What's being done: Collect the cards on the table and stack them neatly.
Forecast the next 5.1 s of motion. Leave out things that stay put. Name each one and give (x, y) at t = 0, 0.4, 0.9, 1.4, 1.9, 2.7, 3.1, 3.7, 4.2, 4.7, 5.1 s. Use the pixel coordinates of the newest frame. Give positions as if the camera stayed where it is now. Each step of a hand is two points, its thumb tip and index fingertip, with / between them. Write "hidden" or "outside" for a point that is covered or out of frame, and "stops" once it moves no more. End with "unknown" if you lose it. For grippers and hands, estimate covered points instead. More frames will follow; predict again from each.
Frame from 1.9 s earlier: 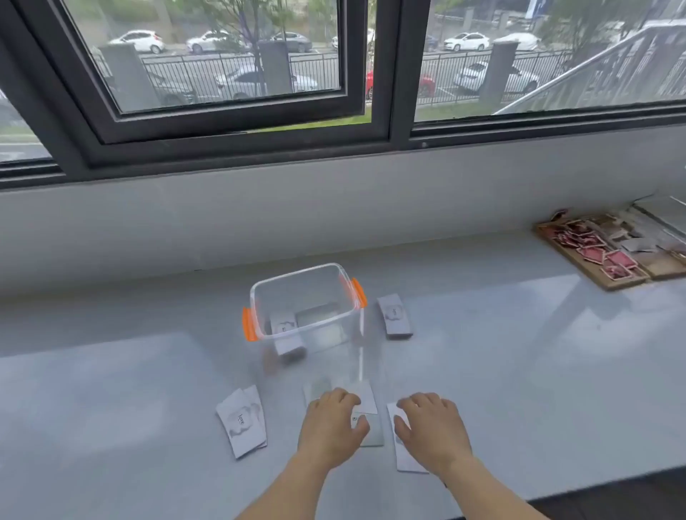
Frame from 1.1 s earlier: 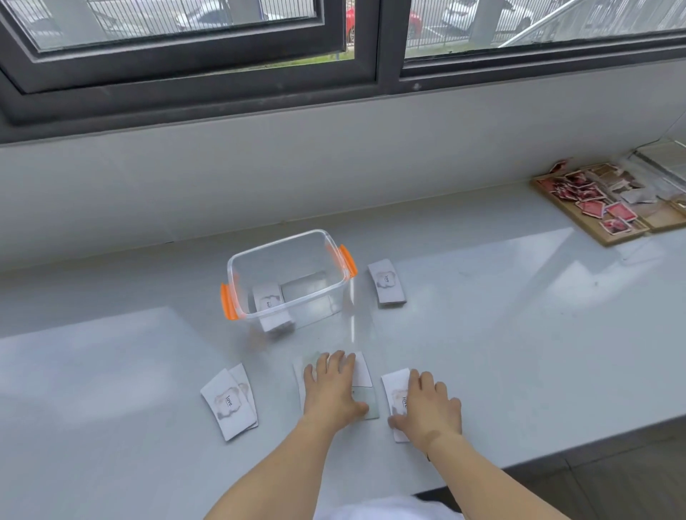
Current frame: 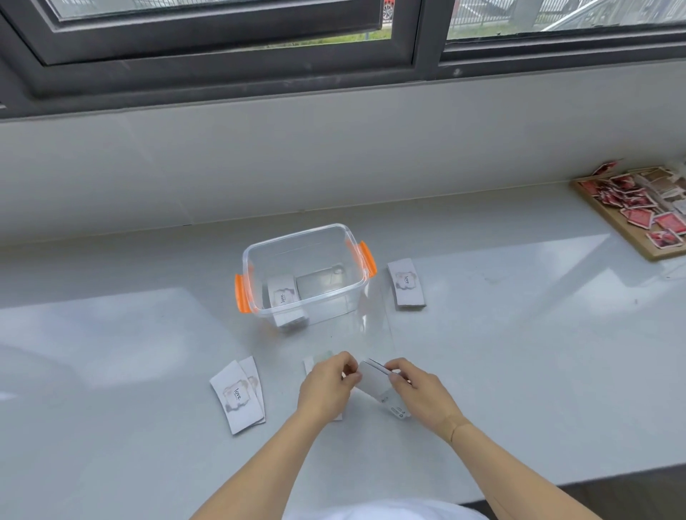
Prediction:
white paper card stack: (390, 382) (381, 373) stops
white printed card: (318, 382) (321, 385) (325, 389) (309, 366) (344, 360) hidden hidden hidden hidden hidden hidden
white printed card: (236, 397) (236, 397) (236, 397) (236, 397) (236, 397) (236, 397) (236, 397) (237, 396) (241, 396) (318, 358) (347, 366)
left hand: (356, 373)/(356, 375) (349, 369)/(348, 362) (325, 384)/(317, 349) (297, 351)/(304, 337) (312, 360)/(323, 351) (361, 389)/(373, 370) (358, 385)/(367, 362) (240, 411)/(217, 357) (227, 385)/(223, 375) (290, 357)/(290, 350) (318, 371)/(326, 362)
right hand: (390, 380)/(382, 374) (407, 386)/(383, 364) (399, 385)/(385, 371) (389, 387)/(383, 372) (386, 392)/(385, 348) (388, 397)/(383, 354) (388, 400)/(382, 367) (388, 396)/(384, 367) (386, 395)/(383, 368) (386, 395)/(382, 368) (389, 403)/(389, 353)

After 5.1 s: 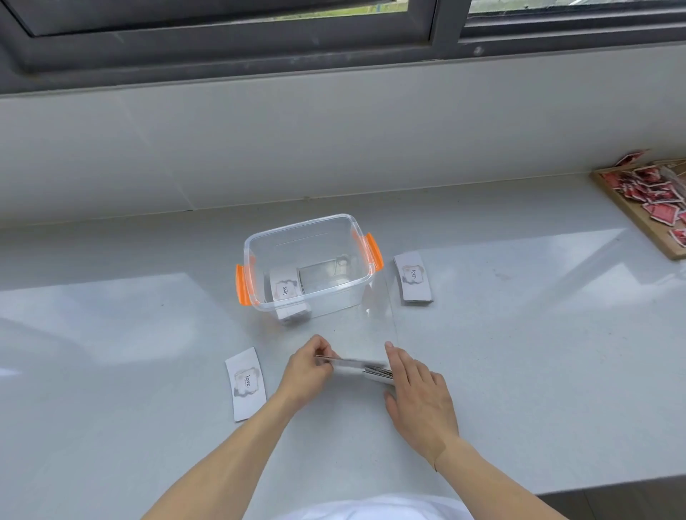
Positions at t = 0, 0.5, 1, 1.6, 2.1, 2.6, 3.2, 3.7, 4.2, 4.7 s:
white paper card stack: (382, 375) (378, 375) (377, 373) (380, 374) (380, 376) (381, 374) (379, 373) (388, 376) (365, 389) (364, 392)
white printed card: (349, 363) (368, 369) hidden hidden hidden hidden hidden hidden hidden hidden
white printed card: (247, 384) (247, 384) (247, 384) (250, 388) (268, 377) (371, 364) hidden hidden hidden hidden
left hand: (320, 367)/(328, 358) (348, 372)/(371, 368) (359, 389)/(375, 359) (256, 399)/(254, 338) (263, 351)/(270, 342) (336, 352)/(348, 350) (363, 384)/(381, 364) (375, 376)/(380, 365) (342, 391)/(350, 379) (335, 394)/(346, 381)
right hand: (392, 401)/(393, 351) (394, 401)/(388, 361) (395, 400)/(391, 367) (394, 397)/(392, 365) (394, 399)/(391, 367) (391, 402)/(388, 349) (393, 400)/(391, 358) (405, 392)/(394, 374) (379, 398)/(382, 387) (377, 401)/(382, 388)

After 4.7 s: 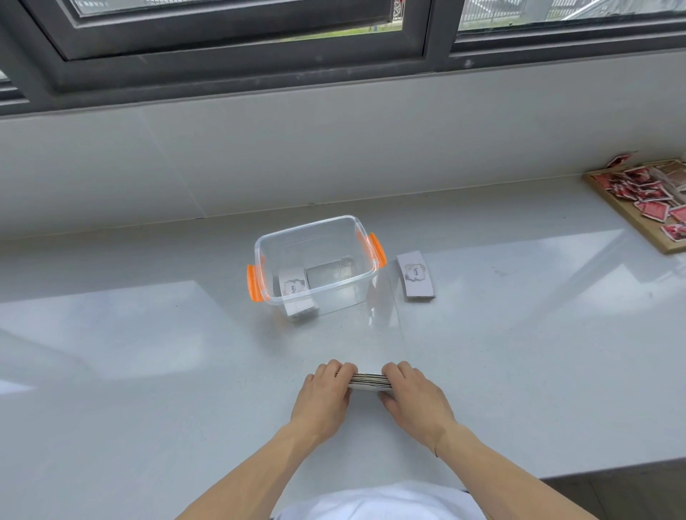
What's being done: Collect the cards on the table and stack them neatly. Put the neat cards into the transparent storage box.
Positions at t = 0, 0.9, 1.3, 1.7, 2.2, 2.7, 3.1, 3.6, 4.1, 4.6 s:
white paper card stack: (371, 382) (386, 373) (423, 319) (426, 267) (417, 267) (418, 283) (418, 329) (341, 364) (330, 369) (327, 369)
left hand: (343, 385)/(353, 372) (366, 367)/(364, 344) (416, 328)/(411, 317) (416, 271)/(412, 271) (407, 270)/(406, 277) (408, 287)/(409, 288) (410, 339)/(412, 339) (326, 381)/(320, 362) (315, 379)/(320, 352) (314, 385)/(319, 349)
right hand: (383, 390)/(388, 378) (395, 376)/(400, 371) (432, 320)/(431, 322) (433, 266)/(436, 277) (424, 266)/(429, 271) (418, 289)/(421, 292) (417, 336)/(428, 325) (362, 375)/(350, 353) (349, 374)/(333, 357) (339, 391)/(335, 363)

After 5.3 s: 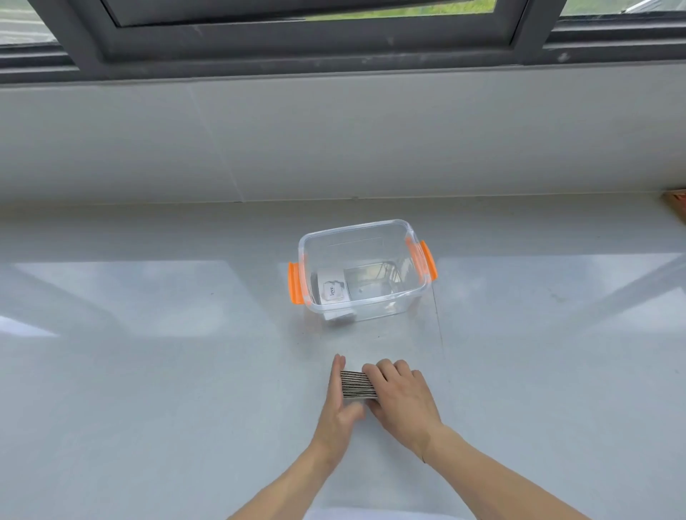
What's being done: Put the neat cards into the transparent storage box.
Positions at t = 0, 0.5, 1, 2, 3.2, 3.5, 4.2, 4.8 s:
white paper card stack: (360, 385) (363, 385) (363, 387) (369, 394) (375, 395) (391, 393) stops
left hand: (354, 416)/(346, 359) (354, 406)/(342, 353) (356, 409)/(360, 377) (362, 410)/(365, 386) (367, 417)/(365, 359) (377, 415)/(379, 372) (373, 411)/(373, 370) (372, 407)/(374, 365)
right hand: (374, 409)/(373, 385) (376, 407)/(373, 384) (368, 396)/(364, 375) (367, 411)/(375, 388) (394, 410)/(387, 384) (388, 409)/(391, 377) (405, 420)/(429, 373) (395, 423)/(408, 374)

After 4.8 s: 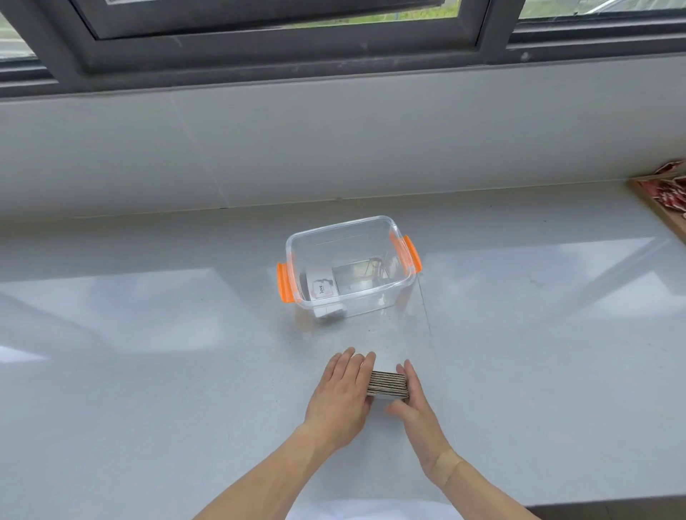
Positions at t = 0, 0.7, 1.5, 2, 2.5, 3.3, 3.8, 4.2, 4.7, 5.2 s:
white paper card stack: (386, 385) (388, 379) (373, 375) (371, 297) (363, 263) (369, 270) (373, 278) (373, 280) (373, 278) (373, 273)
left hand: (367, 398)/(366, 357) (363, 381)/(369, 365) (355, 385)/(354, 360) (369, 307)/(354, 286) (357, 266)/(348, 259) (366, 272)/(363, 273) (367, 280)/(369, 281) (367, 280)/(364, 282) (369, 280)/(368, 285) (360, 280)/(353, 265)
right hand: (390, 411)/(400, 363) (393, 405)/(397, 356) (382, 390)/(381, 366) (373, 310)/(377, 294) (366, 266)/(369, 268) (388, 252)/(389, 220) (390, 260)/(394, 227) (390, 261)/(394, 226) (390, 261)/(394, 226) (390, 268)/(384, 255)

